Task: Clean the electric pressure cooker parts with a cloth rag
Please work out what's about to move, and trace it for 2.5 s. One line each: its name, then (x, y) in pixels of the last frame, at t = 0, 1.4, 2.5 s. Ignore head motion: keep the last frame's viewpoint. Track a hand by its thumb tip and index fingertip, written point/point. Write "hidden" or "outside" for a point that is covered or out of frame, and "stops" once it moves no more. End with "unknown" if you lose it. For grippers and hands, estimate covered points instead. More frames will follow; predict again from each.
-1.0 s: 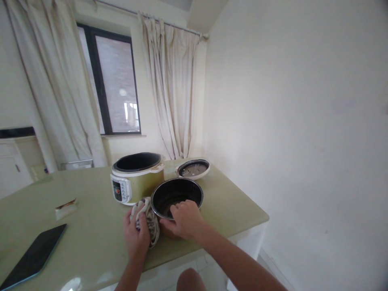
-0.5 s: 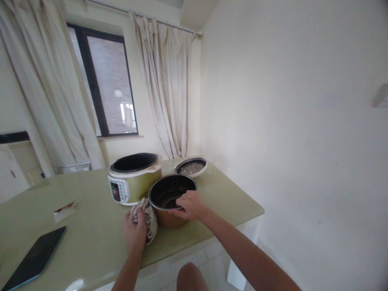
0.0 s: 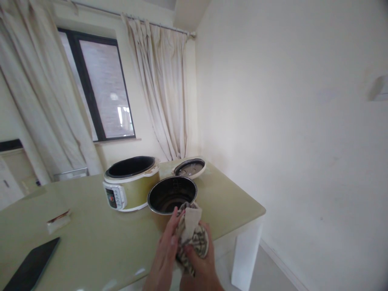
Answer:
patterned cloth rag: (191, 234) (226, 192) (228, 188)
copper-colored inner pot: (172, 202) (194, 200) (201, 187)
left hand: (173, 238)/(175, 216) (200, 207)/(191, 211) (149, 178)/(139, 173)

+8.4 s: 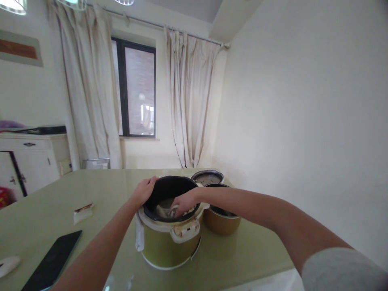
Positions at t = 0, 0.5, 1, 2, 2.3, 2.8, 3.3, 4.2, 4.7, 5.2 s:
patterned cloth rag: (172, 211) (162, 197) (174, 210) (179, 196) (180, 193) (166, 200) (163, 202) (157, 207) (181, 203) (161, 206)
right hand: (175, 220)/(172, 222) (170, 198)/(167, 202) (165, 217)/(167, 216) (174, 237)/(183, 216) (170, 238)/(180, 217) (173, 233)/(184, 218) (174, 231)/(187, 214) (174, 229)/(183, 212) (175, 226)/(184, 212) (176, 226)/(184, 212)

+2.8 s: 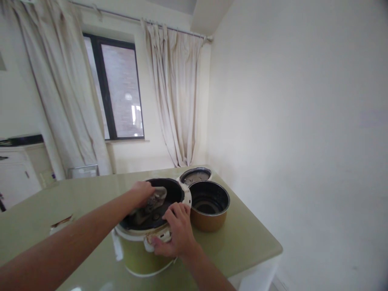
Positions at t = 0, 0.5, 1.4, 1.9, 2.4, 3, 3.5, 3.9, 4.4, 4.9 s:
patterned cloth rag: (150, 204) (146, 207) (139, 213) (165, 206) (144, 211) (168, 205) (144, 209) (153, 204) (164, 199) (143, 217)
right hand: (149, 240)/(163, 223) (151, 238)/(165, 219) (152, 236)/(162, 216) (153, 233)/(162, 217) (154, 233)/(163, 217) (154, 230)/(163, 217) (153, 234)/(164, 218) stops

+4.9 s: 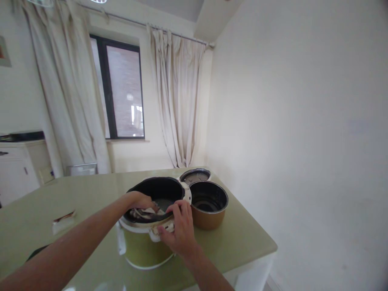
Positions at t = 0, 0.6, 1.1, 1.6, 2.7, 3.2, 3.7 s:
patterned cloth rag: (145, 213) (168, 188) (146, 211) (161, 193) hidden (150, 190) (170, 210)
left hand: (156, 213)/(152, 213) (169, 184)/(173, 182) (152, 219)/(146, 215) (169, 188)/(173, 187) (146, 180)/(146, 182) unknown

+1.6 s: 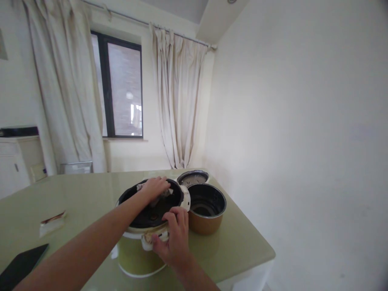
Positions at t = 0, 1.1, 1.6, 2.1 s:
patterned cloth rag: (158, 196) hidden (146, 193) (166, 214)
left hand: (165, 190)/(170, 189) (142, 181)/(143, 184) unknown

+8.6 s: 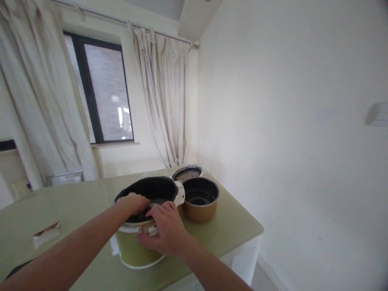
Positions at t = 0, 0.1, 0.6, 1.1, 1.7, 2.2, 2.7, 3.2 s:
patterned cloth rag: (142, 213) (139, 201) (154, 191) (210, 209) (231, 221) (232, 221) (240, 217) (240, 217)
copper-colored inner pot: (200, 200) (200, 200) (200, 200) (200, 200) (200, 200) (200, 200) (196, 200) (180, 182)
gold and white pressure cooker body: (147, 222) (147, 222) (144, 229) (145, 226) (140, 219) (137, 218) stops
left hand: (155, 198)/(154, 195) (149, 198)/(150, 196) (152, 189)/(152, 165) (164, 206)/(158, 202) (151, 224)/(142, 213) (126, 230)/(116, 211) unknown
right hand: (137, 239)/(146, 219) (137, 239)/(146, 218) (145, 222)/(172, 183) (205, 209)/(224, 195) (226, 219)/(245, 211) (233, 206)/(240, 200) (197, 212)/(201, 209) (195, 183)/(203, 187)

